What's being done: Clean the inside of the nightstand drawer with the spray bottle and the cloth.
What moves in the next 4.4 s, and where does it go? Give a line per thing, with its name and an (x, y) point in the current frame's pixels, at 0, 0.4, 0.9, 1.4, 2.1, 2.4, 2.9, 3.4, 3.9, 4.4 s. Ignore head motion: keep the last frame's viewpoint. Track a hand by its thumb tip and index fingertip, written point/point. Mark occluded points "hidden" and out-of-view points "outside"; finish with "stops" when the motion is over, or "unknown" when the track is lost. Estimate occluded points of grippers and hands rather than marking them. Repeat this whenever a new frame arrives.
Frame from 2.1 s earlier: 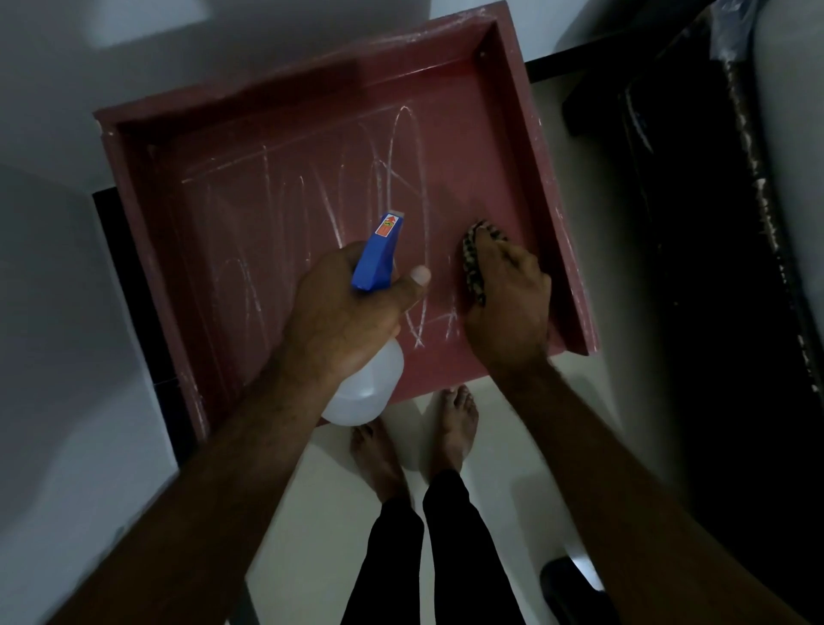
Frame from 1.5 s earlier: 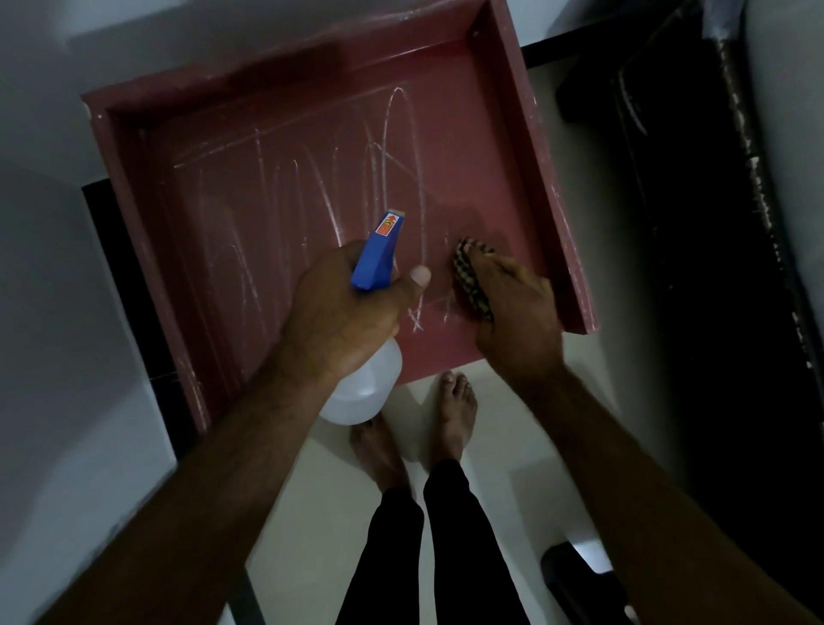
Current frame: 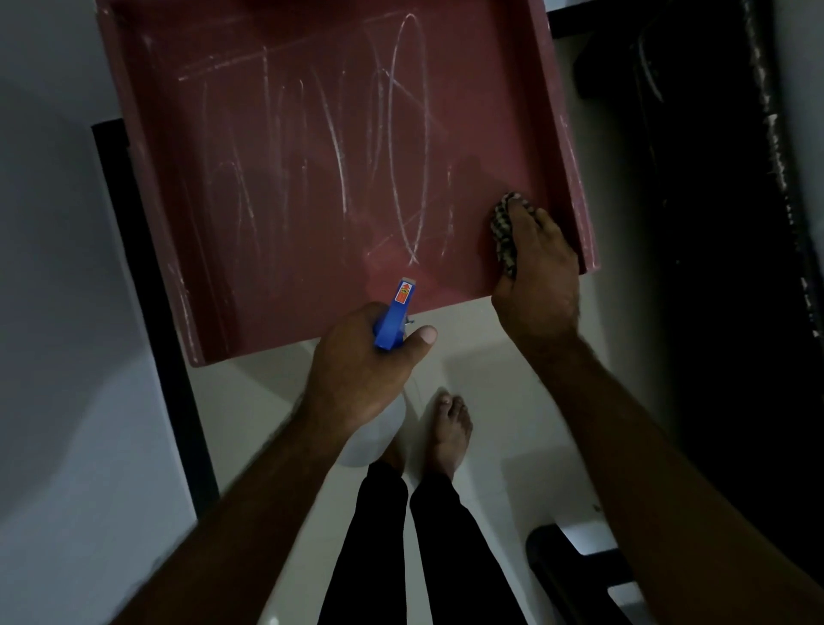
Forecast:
spray bottle with blue head: (389, 335) (365, 327) (346, 311) (335, 294) (321, 292) (324, 291) (319, 280) (327, 282) (330, 260) (326, 235)
black and white checkered cloth: (506, 232) (506, 233) (473, 264) (447, 267) (422, 272) (418, 267) (445, 252) (450, 248) (417, 265) (433, 244)
left hand: (433, 326)/(401, 345) (409, 307)/(379, 331) (390, 290)/(366, 314) (381, 270)/(356, 300) (369, 271)/(341, 299) (374, 269)/(350, 294) (370, 264)/(341, 285) (374, 272)/(338, 293) (380, 250)/(347, 270) (372, 224)/(343, 245)
right hand: (510, 264)/(520, 203) (511, 265)/(519, 203) (487, 285)/(475, 237) (467, 296)/(448, 239) (455, 286)/(437, 237) (447, 293)/(422, 240) (464, 283)/(451, 222) (465, 279)/(462, 218) (451, 281)/(423, 232) (461, 260)/(432, 216)

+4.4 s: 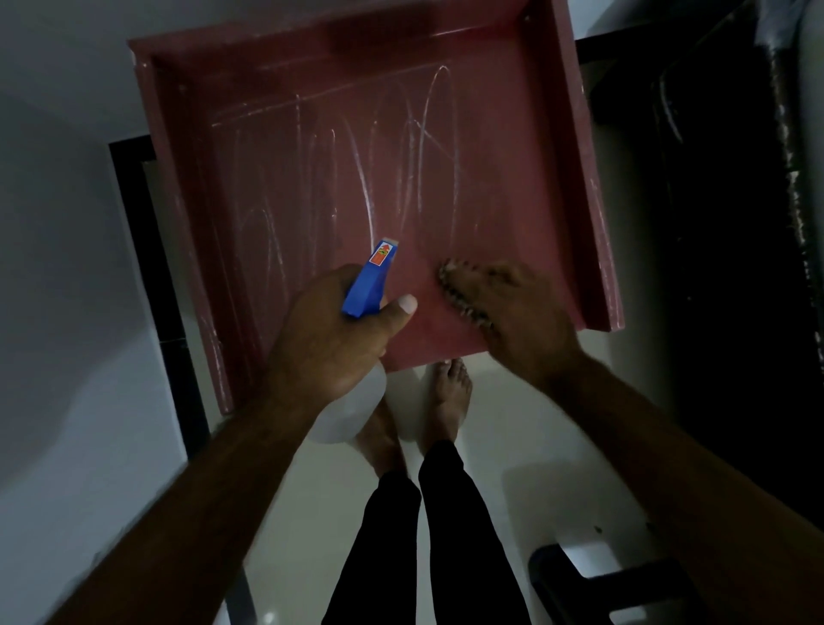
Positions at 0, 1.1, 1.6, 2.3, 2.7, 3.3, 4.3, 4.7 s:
spray bottle with blue head: (363, 302) (372, 292) (375, 277) (373, 272) (374, 265) (370, 258) (370, 244) (369, 237)
black and white checkered cloth: (458, 294) (489, 251) (489, 239) (448, 254) (450, 246) (467, 234) (465, 235) (471, 209)
left hand: (409, 294)/(378, 309) (419, 283)/(391, 295) (422, 269)/(395, 281) (426, 261)/(399, 270) (424, 254)/(396, 267) (416, 249)/(381, 274) (419, 225)/(388, 251) (417, 219)/(386, 244)
right hand: (485, 309)/(458, 268) (505, 282)/(494, 225) (509, 268)/(498, 211) (477, 279)/(453, 228) (474, 272)/(452, 220) (489, 258)/(471, 203) (476, 263)/(460, 209) (479, 239)/(469, 186)

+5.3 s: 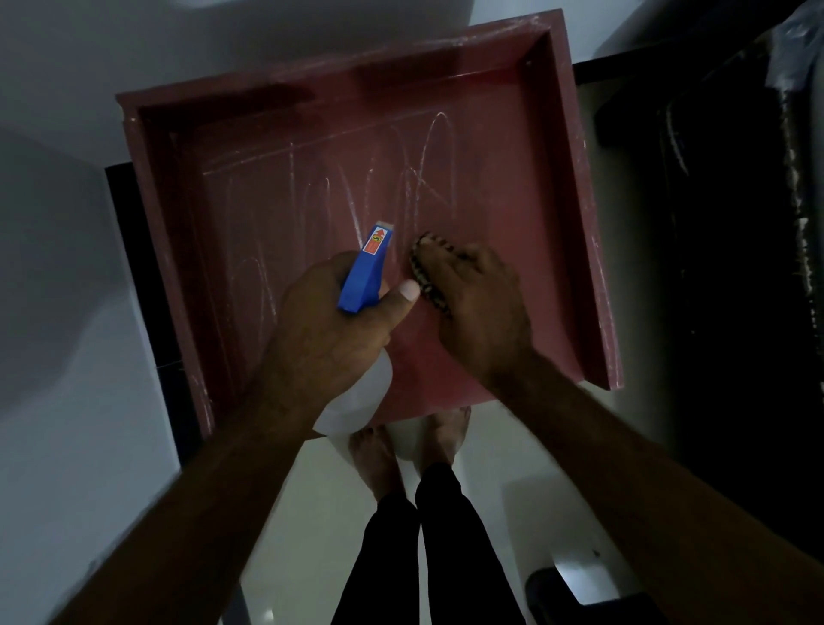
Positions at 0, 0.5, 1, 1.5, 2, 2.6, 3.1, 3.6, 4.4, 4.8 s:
spray bottle with blue head: (359, 295) (359, 287) (361, 282) (349, 269) (344, 264) (341, 261) (334, 249) (332, 245) (330, 227) (325, 216)
black and white checkered cloth: (426, 269) (452, 250) (477, 232) (475, 220) (470, 210) (429, 218) (441, 203) (461, 187) (454, 172) (455, 156)
left hand: (411, 280)/(378, 299) (411, 271)/(376, 293) (411, 264)/(377, 286) (398, 250)/(369, 277) (393, 245)/(364, 271) (390, 240)/(354, 268) (383, 231)/(352, 254) (382, 227)/(351, 251) (388, 204)/(352, 228) (383, 195)/(349, 225)
right hand: (453, 291)/(433, 243) (473, 274)/(455, 223) (494, 257)/(486, 202) (495, 249)/(492, 188) (479, 240)/(470, 181) (451, 238)/(438, 183) (463, 229)/(447, 173) (478, 216)/(470, 155) (470, 205)/(464, 137) (473, 181)/(466, 122)

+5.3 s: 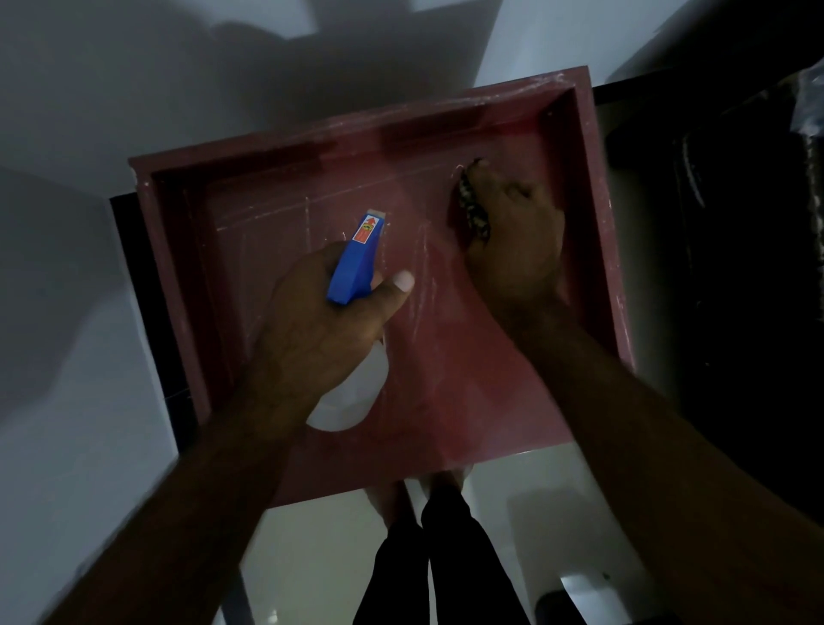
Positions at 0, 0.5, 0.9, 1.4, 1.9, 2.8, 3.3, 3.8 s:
spray bottle with blue head: (349, 287) (349, 292) (354, 301) (332, 301) (330, 302) (321, 324) (315, 345) (317, 377)
black and white checkered cloth: (472, 201) (447, 196) (460, 181) (432, 181) (391, 191) (406, 222) (426, 250) (436, 267)
left hand: (409, 270)/(373, 290) (403, 274)/(371, 292) (405, 283)/(373, 304) (381, 282)/(354, 303) (382, 281)/(352, 305) (373, 304)/(347, 326) (366, 330)/(341, 343) (371, 362)/(344, 376)
right hand: (478, 214)/(479, 166) (456, 213)/(447, 165) (461, 196)/(459, 141) (442, 193)/(436, 140) (418, 205)/(396, 147) (435, 249)/(411, 188) (451, 274)/(439, 218) (450, 281)/(445, 232)

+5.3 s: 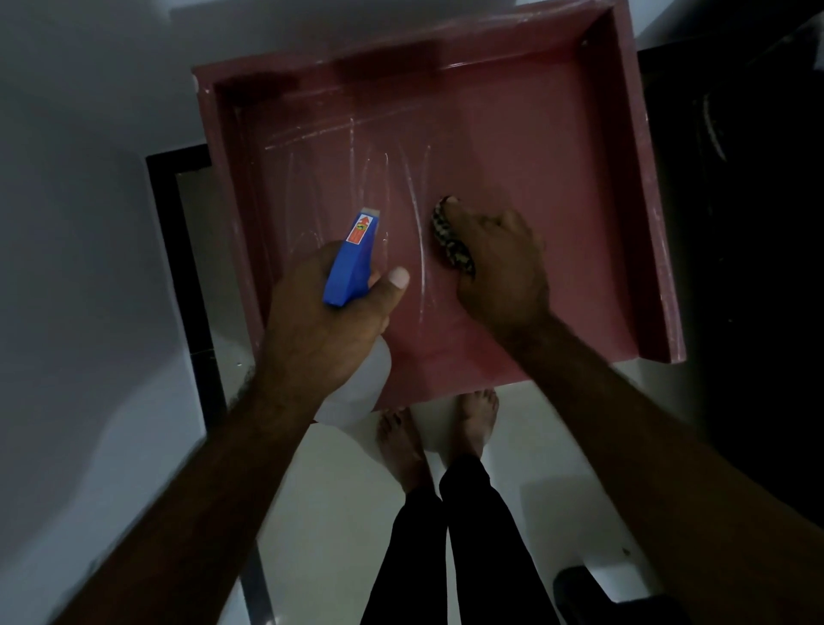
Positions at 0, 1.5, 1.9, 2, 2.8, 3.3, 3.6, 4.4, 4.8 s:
spray bottle with blue head: (345, 289) (343, 353) (351, 358) (354, 358) (355, 361) (366, 382) (361, 400) (357, 459) (371, 488)
black and white checkered cloth: (449, 237) (453, 282) (447, 285) (452, 287) (453, 321) (460, 341) (475, 342) (497, 369) (482, 374)
left hand: (397, 270)/(371, 293) (397, 327)/(369, 342) (404, 334)/(376, 349) (405, 334)/(378, 350) (407, 339)/(379, 351) (419, 360)/(390, 368) (412, 382)/(384, 391) (405, 436)/(382, 444) (415, 468)/(394, 477)
right hand: (477, 263)/(460, 201) (478, 316)/(456, 252) (472, 321)/(452, 258) (483, 315)/(466, 253) (487, 353)/(469, 287) (489, 372)/(469, 310) (492, 387)/(482, 319) (517, 408)/(509, 345) (523, 400)/(500, 344)

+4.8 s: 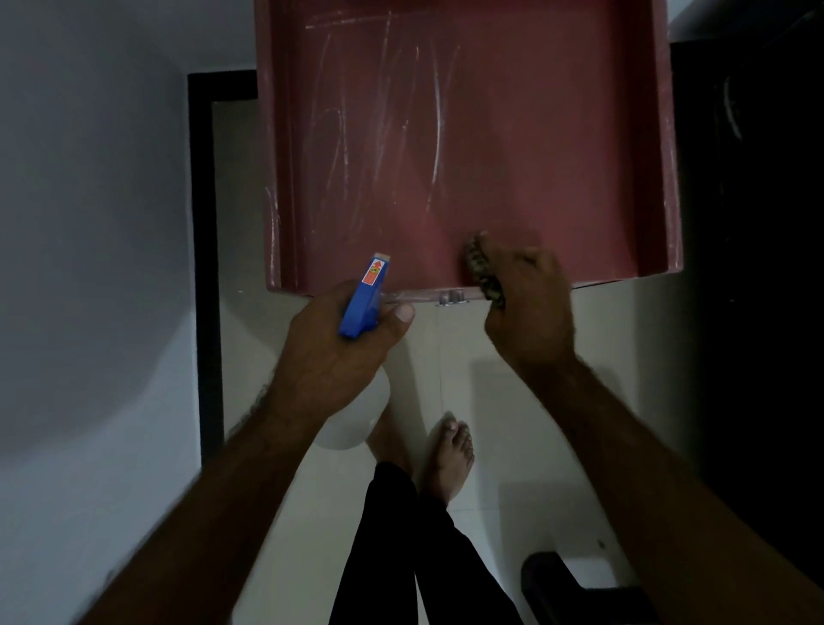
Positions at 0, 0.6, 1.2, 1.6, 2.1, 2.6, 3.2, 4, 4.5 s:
spray bottle with blue head: (359, 322) (358, 329) (346, 324) (325, 318) (331, 296) (339, 279) (331, 243) (330, 227) (337, 208)
black and white checkered cloth: (482, 269) (524, 259) (409, 292) (401, 289) (396, 273) (404, 251) (439, 228) (409, 221) (421, 209)
left hand: (405, 303)/(383, 323) (403, 312)/(374, 335) (389, 303)/(369, 322) (368, 296)/(351, 316) (376, 277)/(356, 300) (384, 260)/(361, 282) (378, 226)/(356, 246) (375, 207)/(354, 231) (382, 192)/(356, 217)
right hand: (518, 302)/(503, 237) (539, 295)/(540, 229) (450, 325)/(417, 262) (431, 323)/(404, 264) (429, 314)/(401, 250) (440, 295)/(417, 227) (456, 260)/(456, 200) (432, 254)/(421, 192) (444, 251)/(431, 182)

